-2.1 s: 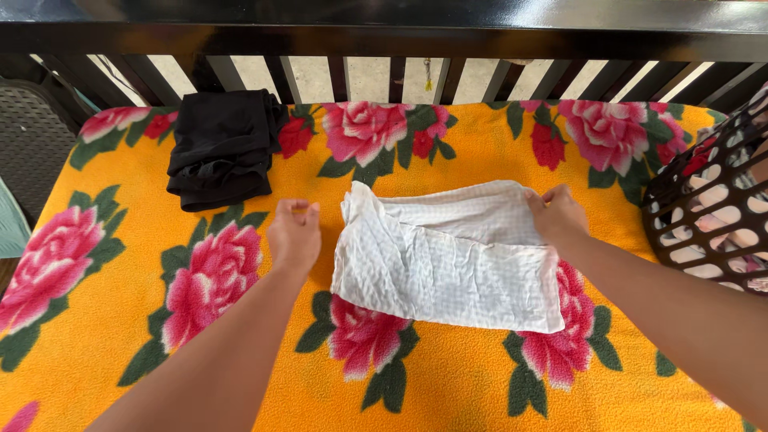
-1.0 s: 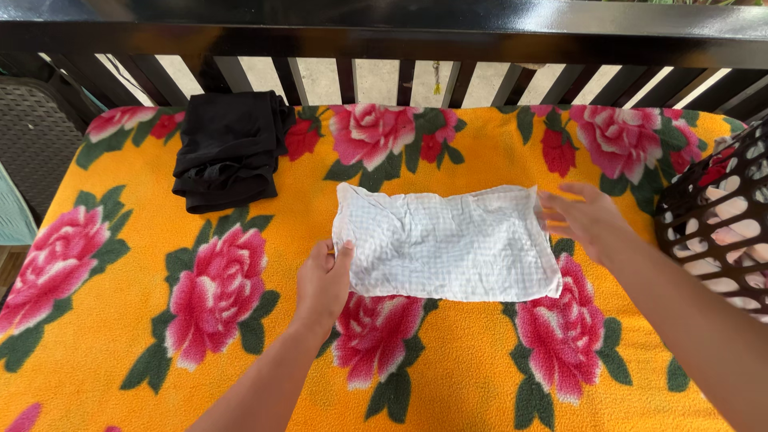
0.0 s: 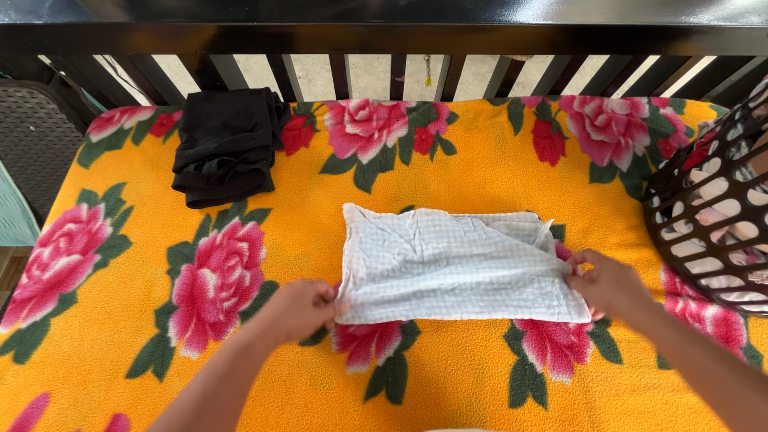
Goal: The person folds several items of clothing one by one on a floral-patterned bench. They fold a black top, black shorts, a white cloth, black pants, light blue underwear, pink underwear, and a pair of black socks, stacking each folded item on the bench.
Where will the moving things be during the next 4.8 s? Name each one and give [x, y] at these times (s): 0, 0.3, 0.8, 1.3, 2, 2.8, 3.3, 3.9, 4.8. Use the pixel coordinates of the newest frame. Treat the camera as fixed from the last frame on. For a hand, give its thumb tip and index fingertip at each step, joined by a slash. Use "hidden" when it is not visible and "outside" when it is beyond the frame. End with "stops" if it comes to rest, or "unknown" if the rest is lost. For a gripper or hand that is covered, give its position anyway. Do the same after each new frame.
white checked cloth: [456, 266] [453, 267] [457, 263] [450, 238] [448, 240] [463, 259] [461, 252] [449, 250] [533, 252]
left hand: [340, 301]/[336, 307] [355, 236]/[353, 241] [365, 233]/[357, 233] [366, 202]/[347, 188] [357, 238]/[348, 237] [381, 223]/[350, 230] [359, 204]/[339, 190] [366, 256]/[332, 245] [535, 270]/[526, 243]
right hand: [565, 276]/[567, 268] [539, 230]/[552, 226] [547, 206]/[558, 226] [533, 201]/[552, 201] [545, 226]/[560, 230] [533, 205]/[553, 211] [547, 199]/[567, 200] [516, 207]/[538, 177] [547, 236]/[545, 222]

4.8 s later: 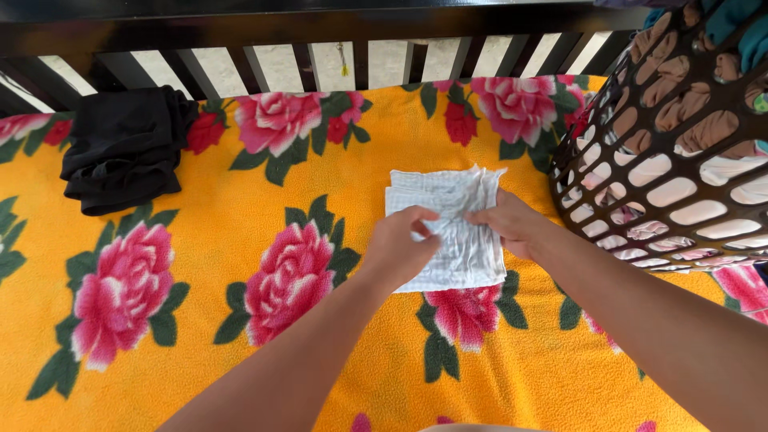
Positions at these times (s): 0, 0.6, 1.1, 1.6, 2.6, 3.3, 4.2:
white checked cloth: [449, 228] [447, 234] [440, 218] [333, 183] [99, 126] [50, 116] [90, 126]
left hand: [443, 243]/[437, 219] [396, 236]/[384, 217] [393, 204]/[374, 190] [291, 180]/[290, 164] [76, 83]/[59, 56] [158, 97]/[139, 65] outside
right hand: [464, 213]/[465, 200] [478, 221]/[500, 201] [474, 197]/[487, 182] [380, 181]/[388, 163] [152, 142]/[152, 146] [173, 127]/[202, 107] outside

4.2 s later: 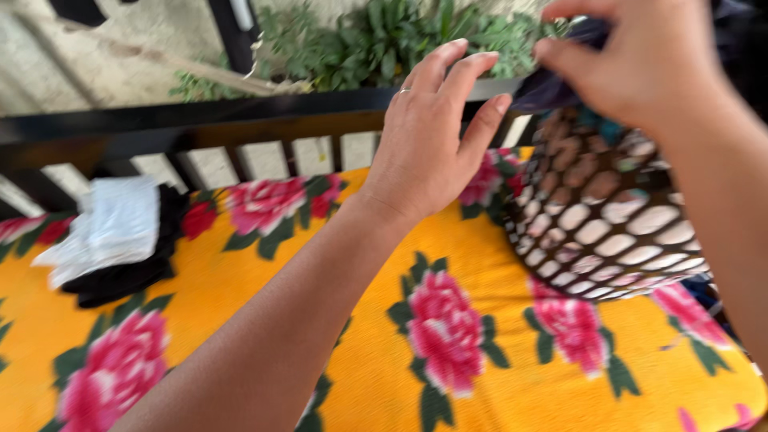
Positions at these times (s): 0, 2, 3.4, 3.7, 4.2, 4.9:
black underwear with gray waistband: hidden [546, 2] [370, 284] [374, 254] stops
left hand: [500, 103]/[486, 56] [588, 59]/[562, 12] [368, 232]/[380, 209] [296, 260]/[306, 252] [311, 269]/[314, 244] [351, 271]/[338, 257]
right hand: [551, 52]/[571, 24] outside [379, 271]/[387, 234] [372, 306]/[368, 292] [355, 302]/[356, 279] [398, 205]/[381, 218]

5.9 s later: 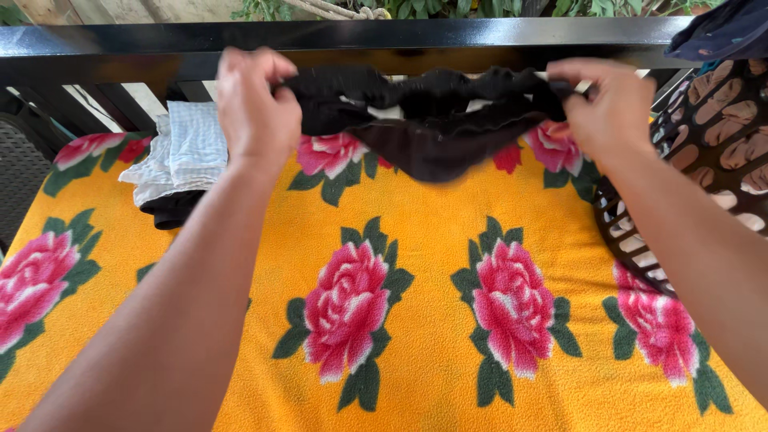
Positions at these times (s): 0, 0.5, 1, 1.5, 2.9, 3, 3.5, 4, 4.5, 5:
black underwear with gray waistband: [430, 118] [436, 262] [435, 260] [438, 265] [423, 247] [423, 247] [423, 266] [405, 249] [405, 250] [402, 240]
left hand: [280, 100]/[290, 87] [357, 304]/[354, 292] [396, 287]/[390, 271] [407, 222]/[415, 226] [414, 319]/[428, 271] [417, 300]/[423, 279] [386, 261]/[388, 263] [356, 216]/[360, 191] [378, 290]/[378, 234] [388, 256]/[384, 213]
right hand: [570, 102]/[549, 78] [546, 298]/[531, 281] [457, 240]/[458, 239] [448, 204]/[445, 214] [449, 279]/[442, 265] [447, 281]/[440, 262] [480, 272]/[470, 267] [446, 208]/[442, 187] [454, 243]/[451, 208] [425, 235]/[417, 219]

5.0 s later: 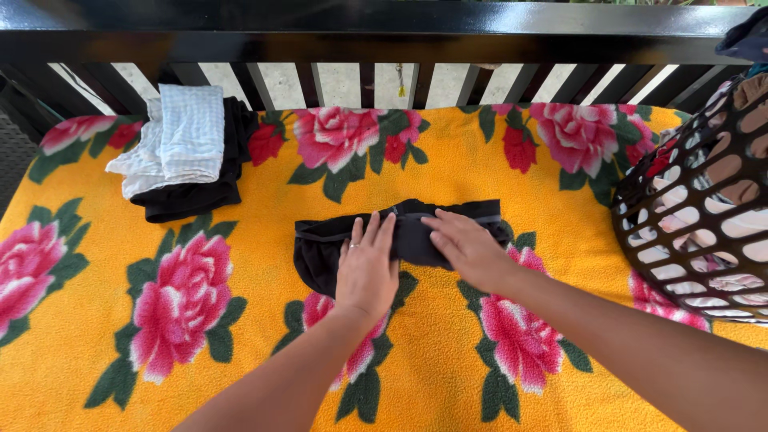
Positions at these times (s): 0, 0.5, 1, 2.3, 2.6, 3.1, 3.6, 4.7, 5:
black underwear with gray waistband: [410, 240] [410, 191] [331, 197] [183, 119] [182, 136] stops
light blue underwear: hidden hidden hidden hidden hidden hidden outside [726, 61] [632, 99]
pale pink underwear: hidden hidden hidden hidden hidden hidden outside outside [637, 184]
left hand: [395, 257]/[392, 211] [365, 164]/[373, 125] [292, 158]/[292, 161] [217, 138]/[182, 85] [270, 121]/[245, 63] [503, 61]/outside outside outside [634, 164]/[615, 175]
right hand: [435, 235]/[426, 218] [436, 171]/[412, 175] [332, 162]/[327, 153] [230, 140]/[246, 100] [279, 111]/[292, 80] [500, 56]/[504, 21] outside outside [655, 144]/[655, 116]

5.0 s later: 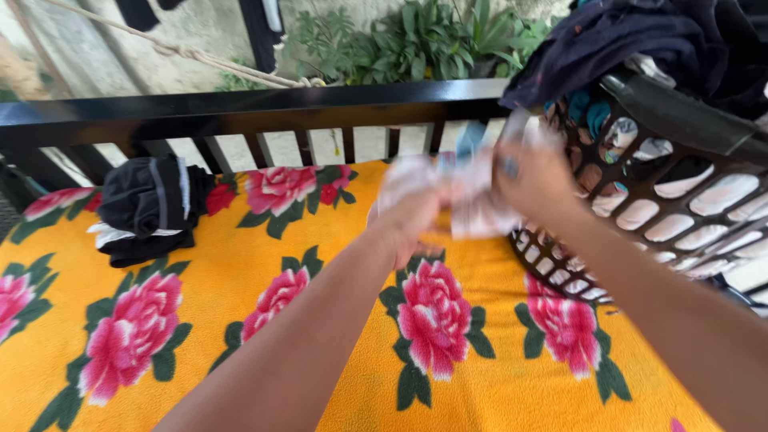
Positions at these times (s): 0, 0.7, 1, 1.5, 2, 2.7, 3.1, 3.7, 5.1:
light blue underwear: [472, 142] [435, 247] [368, 242] [353, 325] [351, 334] [348, 290] [326, 259] [380, 258] [343, 168]
pale pink underwear: [462, 194] [449, 273] [449, 273] [441, 262] [399, 232] stops
left hand: [461, 182]/[466, 194] [429, 214]/[436, 206] [318, 200]/[333, 197] [335, 274]/[333, 260] [338, 309]/[307, 283] [325, 274]/[351, 280] [261, 208]/[317, 219] [348, 230]/[367, 236] [278, 164]/[263, 168]
right hand: [492, 171]/[489, 152] [471, 170]/[470, 140] [381, 199]/[365, 180] [426, 298]/[405, 245] [394, 276]/[397, 277] [372, 244]/[351, 250] [360, 241]/[358, 247] [401, 179]/[405, 214] [408, 144]/[409, 148]

